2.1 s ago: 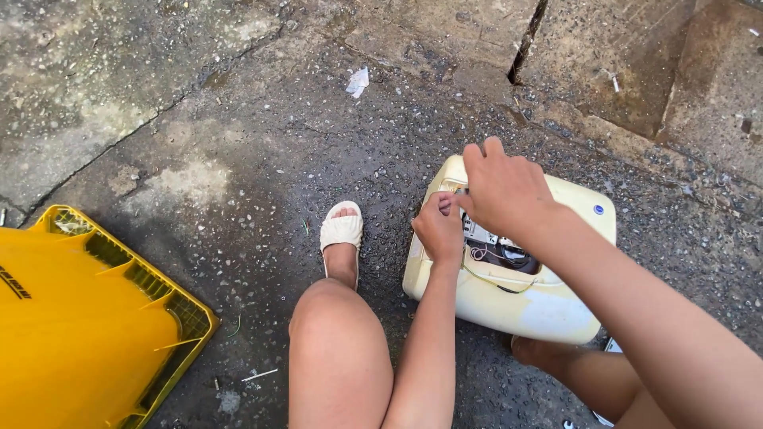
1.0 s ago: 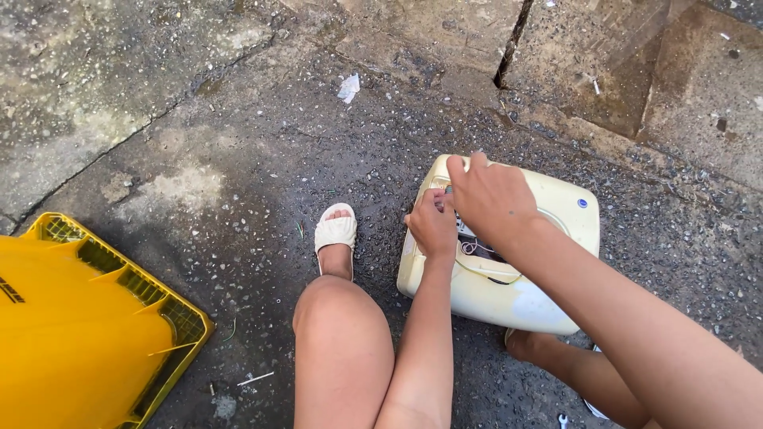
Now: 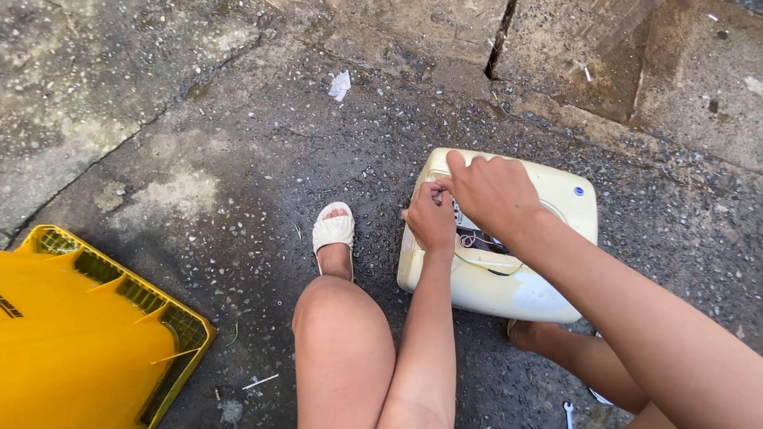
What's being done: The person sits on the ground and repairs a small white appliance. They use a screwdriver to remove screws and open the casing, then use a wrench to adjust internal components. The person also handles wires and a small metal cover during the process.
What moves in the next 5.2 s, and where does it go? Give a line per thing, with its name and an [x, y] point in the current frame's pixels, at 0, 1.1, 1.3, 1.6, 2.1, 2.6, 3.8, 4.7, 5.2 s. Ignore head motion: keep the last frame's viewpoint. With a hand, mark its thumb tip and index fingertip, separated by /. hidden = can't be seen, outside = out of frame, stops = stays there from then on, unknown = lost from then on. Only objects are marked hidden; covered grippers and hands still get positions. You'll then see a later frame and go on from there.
right hand: [456, 185]/[467, 176] [454, 179]/[469, 165] [451, 176]/[462, 164] [451, 177]/[471, 171] [461, 182]/[475, 172] [462, 179]/[479, 161] [459, 177]/[479, 163] [464, 167]/[474, 161] [457, 175]/[467, 163]

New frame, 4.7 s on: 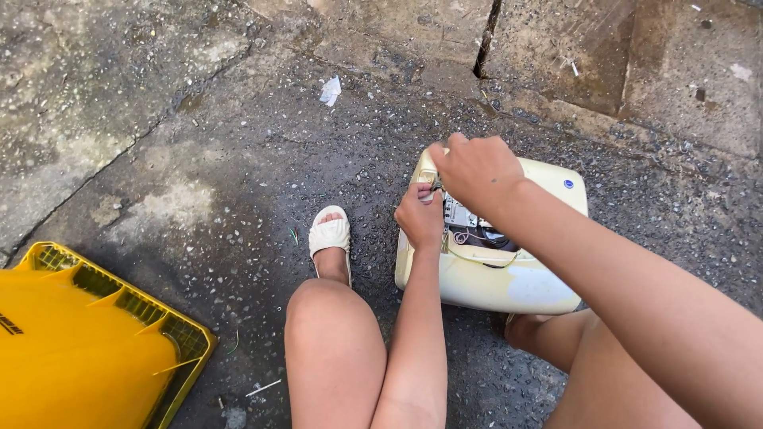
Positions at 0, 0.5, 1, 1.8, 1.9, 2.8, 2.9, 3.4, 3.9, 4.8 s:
screwdriver with blue and white handle: [434, 185] [434, 183] hidden hidden hidden [394, 154] [386, 166] [291, 232] [351, 206] [500, 43]
small metal screw: hidden hidden hidden hidden hidden hidden hidden [606, 315] [599, 310] [513, 189]
left hand: [439, 194]/[431, 190] [438, 194]/[431, 189] [436, 193]/[432, 190] [433, 196]/[430, 191] [433, 197]/[430, 191] [432, 187]/[432, 192] [414, 186]/[414, 188] [303, 225]/[304, 244] [369, 207]/[369, 210] [522, 127]/[531, 125]
right hand: [452, 161]/[462, 155] [446, 170]/[455, 158] [443, 183]/[446, 165] [443, 171]/[450, 174] [440, 172]/[449, 174] [706, 290]/[705, 285] [666, 320]/[668, 315] [600, 312]/[602, 312] [600, 312]/[601, 313] [511, 184]/[508, 174]

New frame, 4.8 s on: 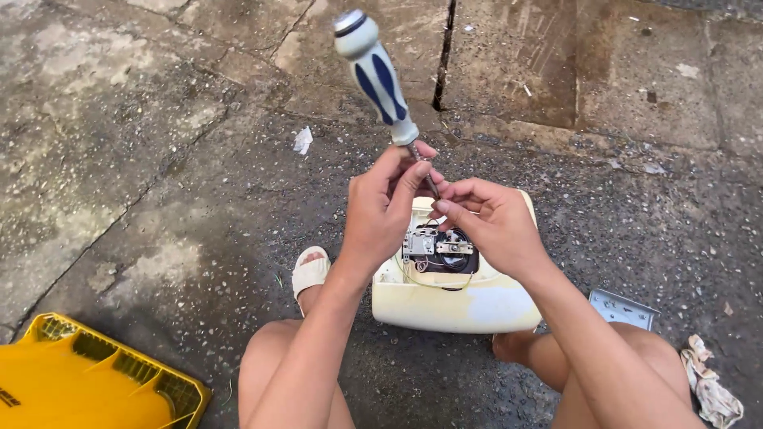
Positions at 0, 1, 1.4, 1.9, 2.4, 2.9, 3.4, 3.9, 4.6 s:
screwdriver with blue and white handle: [389, 98] [394, 112] [395, 127] [394, 132] [410, 150] [398, 173] [397, 192] [401, 199] [400, 202]
small metal screw: [444, 212] [438, 208] [416, 210] hidden hidden hidden hidden hidden hidden
left hand: [422, 162]/[433, 158] [425, 167]/[431, 171] [416, 180]/[418, 183] [398, 181]/[405, 180] [403, 188]/[411, 187] [399, 215]/[402, 209] [399, 214]/[405, 208] [413, 217]/[401, 202] [414, 213]/[396, 177]
right hand: [441, 209]/[440, 199] [434, 203]/[432, 198] [425, 210]/[423, 205] [403, 198]/[405, 194] [402, 195]/[410, 190] [395, 194]/[387, 128] [400, 191]/[386, 174] [385, 198]/[410, 189] [397, 204]/[413, 184]

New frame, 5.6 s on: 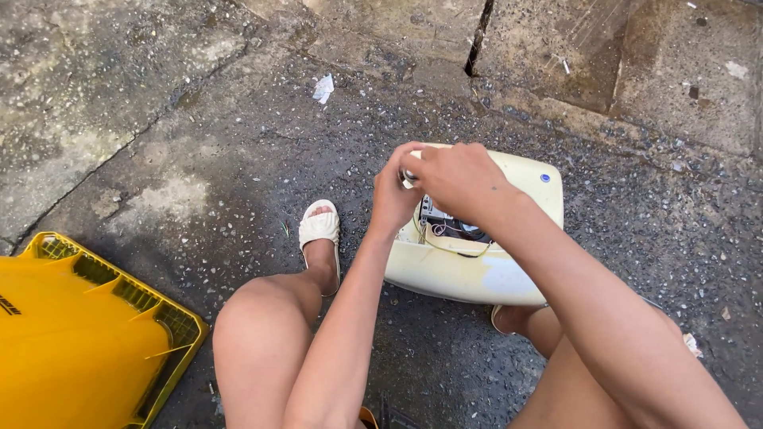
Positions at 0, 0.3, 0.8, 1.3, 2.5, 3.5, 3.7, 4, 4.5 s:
screwdriver with blue and white handle: [411, 178] [418, 176] [413, 175] [420, 174] [420, 174] [417, 174] [426, 170] [434, 172] [453, 178]
left hand: [431, 180]/[424, 145] [434, 184]/[425, 151] [431, 180]/[421, 145] [431, 182]/[420, 149] [437, 181]/[426, 147] [436, 179]/[430, 149] [431, 178]/[421, 151] [397, 195]/[406, 151] [361, 144]/[362, 128]
right hand: [417, 185]/[427, 161] [425, 171]/[440, 164] [418, 177]/[430, 145] [426, 173]/[441, 157] [420, 162]/[448, 161] [423, 163]/[441, 151] [433, 165]/[450, 155] [438, 171]/[453, 150] [458, 179]/[477, 173]

